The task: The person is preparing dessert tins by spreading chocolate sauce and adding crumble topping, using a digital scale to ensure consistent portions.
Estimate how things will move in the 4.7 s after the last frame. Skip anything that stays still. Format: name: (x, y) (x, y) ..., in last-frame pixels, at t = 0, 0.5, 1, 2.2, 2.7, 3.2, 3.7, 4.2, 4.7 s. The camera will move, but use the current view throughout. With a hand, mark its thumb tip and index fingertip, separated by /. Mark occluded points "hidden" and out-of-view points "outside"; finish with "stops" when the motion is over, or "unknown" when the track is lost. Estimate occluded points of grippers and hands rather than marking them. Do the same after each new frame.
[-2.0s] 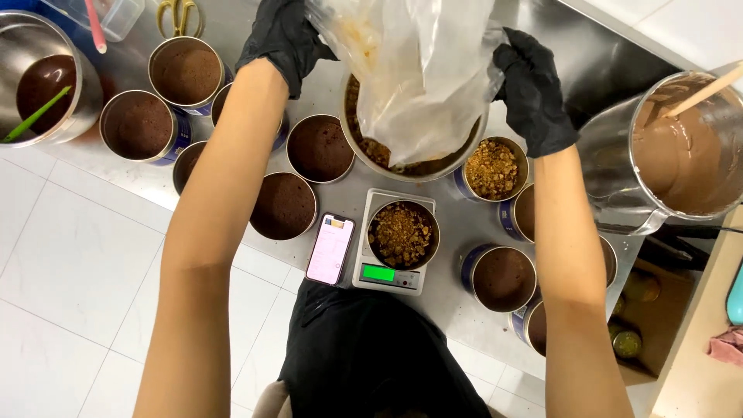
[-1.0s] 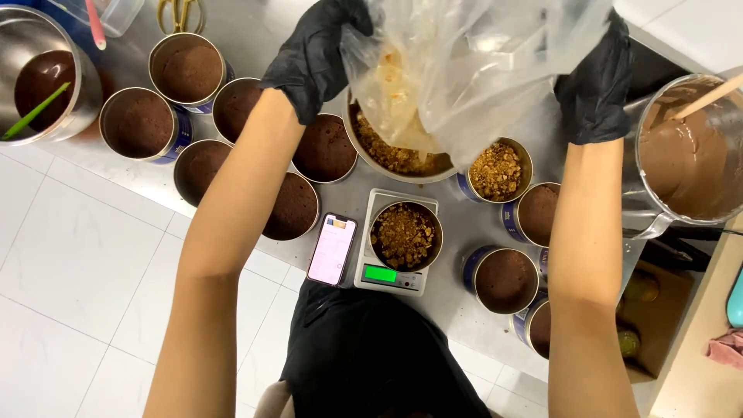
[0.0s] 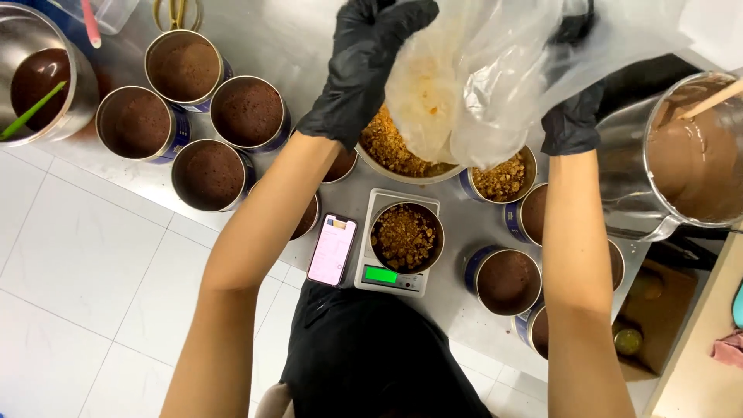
clear plastic bag: (493, 72) (439, 68) (415, 73) (411, 93) (431, 95) (366, 69) (396, 51) (466, 31) (441, 37)
left hand: (416, 14)/(421, 2) (318, 4)/(330, 8) (294, 27)/(304, 13) (318, 63)/(321, 36) (385, 56)/(387, 16) (365, 19)/outside outside outside outside
right hand: (602, 41)/(568, 24) (575, 45)/(594, 10) (580, 46)/(584, 15) (513, 67)/(510, 33) (499, 34)/outside (478, 37)/(471, 22) (483, 91)/(475, 61) (518, 79)/(505, 77) (519, 77)/(515, 50)

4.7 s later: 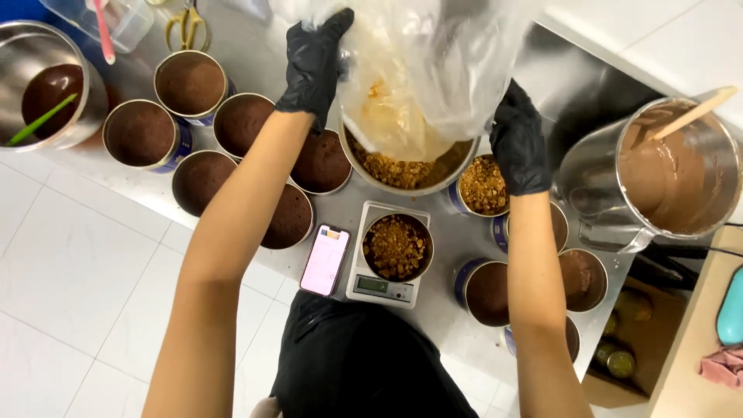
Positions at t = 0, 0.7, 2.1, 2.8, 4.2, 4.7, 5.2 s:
clear plastic bag: (424, 70) (419, 61) (471, 50) (487, 50) (492, 29) (465, 61) (263, 190)
left hand: (347, 13)/(324, 8) (346, 24)/(336, 33) (390, 55)/(388, 39) (419, 76)/(415, 52) (446, 113)/(436, 83) (370, 139)/(385, 126) (274, 221)/(266, 214)
right hand: (497, 107)/(493, 82) (474, 111)/(473, 103) (479, 98)/(473, 88) (467, 103)/(462, 95) (460, 91)/(472, 64) (431, 111)/(439, 93) (293, 237)/(297, 214)

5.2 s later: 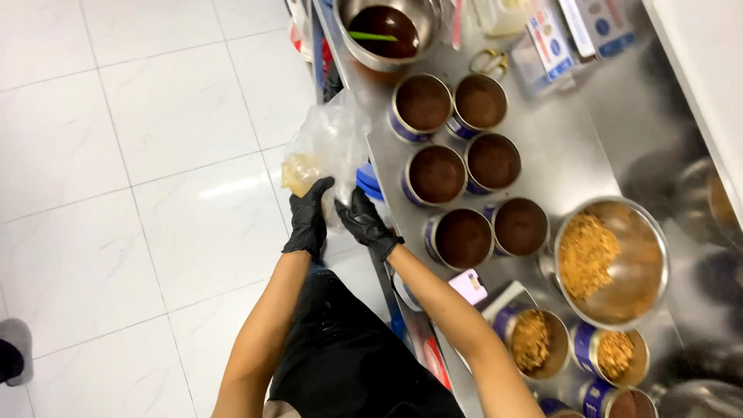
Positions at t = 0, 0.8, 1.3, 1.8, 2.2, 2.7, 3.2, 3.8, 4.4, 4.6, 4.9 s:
left hand: (334, 181)/(325, 174) (309, 222)/(305, 210) (288, 282)/(291, 279) (287, 284)/(281, 278) (318, 271)/(322, 257) (336, 256)/(348, 238) (324, 260)/(339, 238) (323, 260)/(335, 238) stops
right hand: (339, 204)/(348, 184) (518, 395)/(476, 361) (539, 170)/(534, 155) (464, 147)/(462, 136) (501, 147)/(497, 137) (443, 231)/(436, 220) (454, 250)/(457, 226) (437, 238)/(438, 223) (445, 234)/(448, 217) (437, 233)/(441, 214) (445, 225)/(447, 215)

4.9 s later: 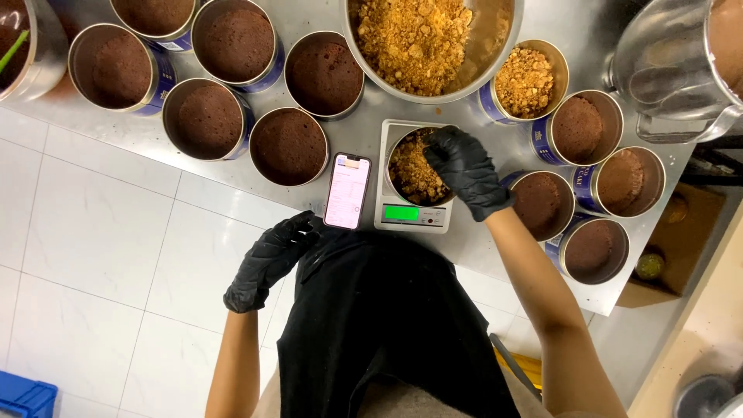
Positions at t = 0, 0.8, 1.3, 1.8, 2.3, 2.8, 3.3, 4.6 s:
right hand: (428, 150)/(427, 138) (419, 167)/(411, 147) (401, 164)/(405, 149) (436, 160)/(432, 148) (453, 157)/(451, 143) (427, 184)/(417, 159) (443, 120)/(441, 105) (430, 174)/(424, 162)

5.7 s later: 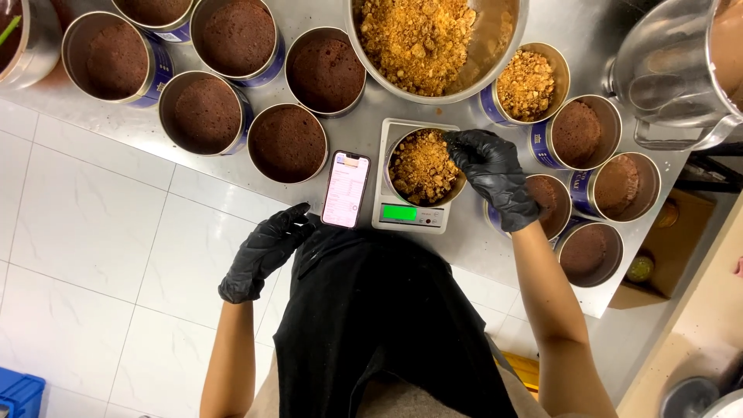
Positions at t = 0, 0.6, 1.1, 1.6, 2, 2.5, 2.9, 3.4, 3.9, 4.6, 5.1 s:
left hand: (308, 232)/(308, 205) (308, 232)/(311, 206) (307, 233)/(312, 206) (306, 235)/(311, 209) (306, 235)/(311, 209) (304, 235)/(310, 208) (304, 235)/(308, 207) (303, 233)/(307, 206) (305, 233)/(310, 207) (388, 190)/(379, 173) (391, 176)/(385, 171)
right hand: (453, 155)/(451, 139) (414, 182)/(414, 164) (417, 190)/(406, 168) (430, 184)/(434, 150) (458, 176)/(450, 154) (411, 183)/(406, 168) (418, 171)/(414, 160) (427, 175)/(423, 159) (450, 173)/(449, 156) (432, 181)/(427, 175) (427, 175)/(431, 146)

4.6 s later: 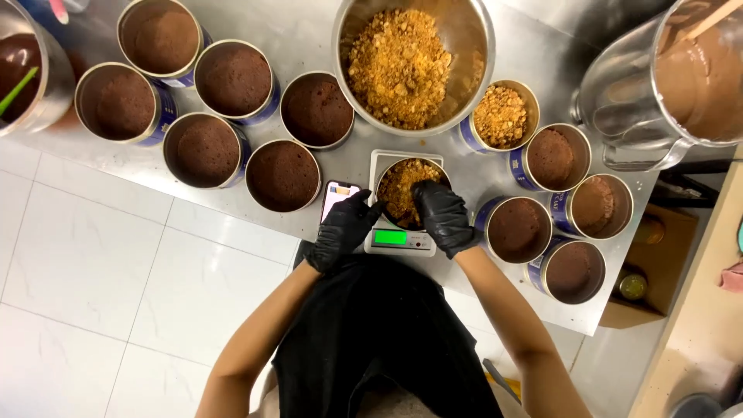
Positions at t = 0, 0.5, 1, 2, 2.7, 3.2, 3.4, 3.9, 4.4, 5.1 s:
blue dessert tin with crumble: (412, 193) (411, 192) (391, 147) outside (315, 16) (315, 16) (315, 16) (315, 16) (315, 16) hidden
blue dessert tin with chocolate cake: (554, 158) (554, 158) (554, 158) (570, 165) (417, 193) stops
left hand: (381, 208)/(371, 192) (383, 195)/(377, 190) (347, 156)/(345, 167) (317, 37)/(315, 36) (373, 232)/(378, 219) (347, 251)/(355, 237) (349, 254)/(357, 239) (346, 267)/(349, 251) (346, 266)/(348, 254) (338, 267)/(342, 249)
right hand: (422, 197)/(417, 192) (416, 192)/(418, 165) (444, 95)/(446, 76) (524, 205)/(533, 196) (402, 111)/(391, 90) (404, 98)/(401, 77) (418, 71)/(411, 65) (437, 49)/(429, 50) (416, 135)/(406, 144) (416, 193)/(406, 176)

